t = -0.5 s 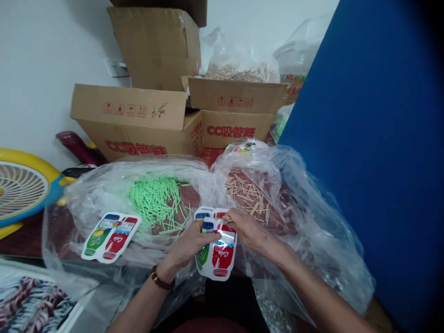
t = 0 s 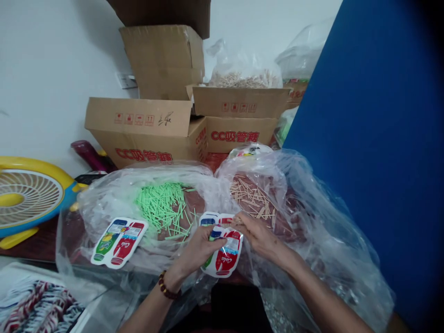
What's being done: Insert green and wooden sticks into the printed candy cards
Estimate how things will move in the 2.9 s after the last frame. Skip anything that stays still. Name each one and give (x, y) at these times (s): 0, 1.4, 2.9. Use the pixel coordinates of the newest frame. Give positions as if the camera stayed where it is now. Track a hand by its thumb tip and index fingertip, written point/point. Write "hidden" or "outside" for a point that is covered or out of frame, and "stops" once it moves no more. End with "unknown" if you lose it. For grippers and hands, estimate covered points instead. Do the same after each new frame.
printed red and green candy card: (222, 251) (223, 241) (209, 238)
left hand: (230, 241)/(233, 239) (233, 229)/(233, 227) (214, 229)/(213, 228)
right hand: (234, 226)/(237, 232) (239, 212)/(229, 204) (214, 236)/(212, 226)

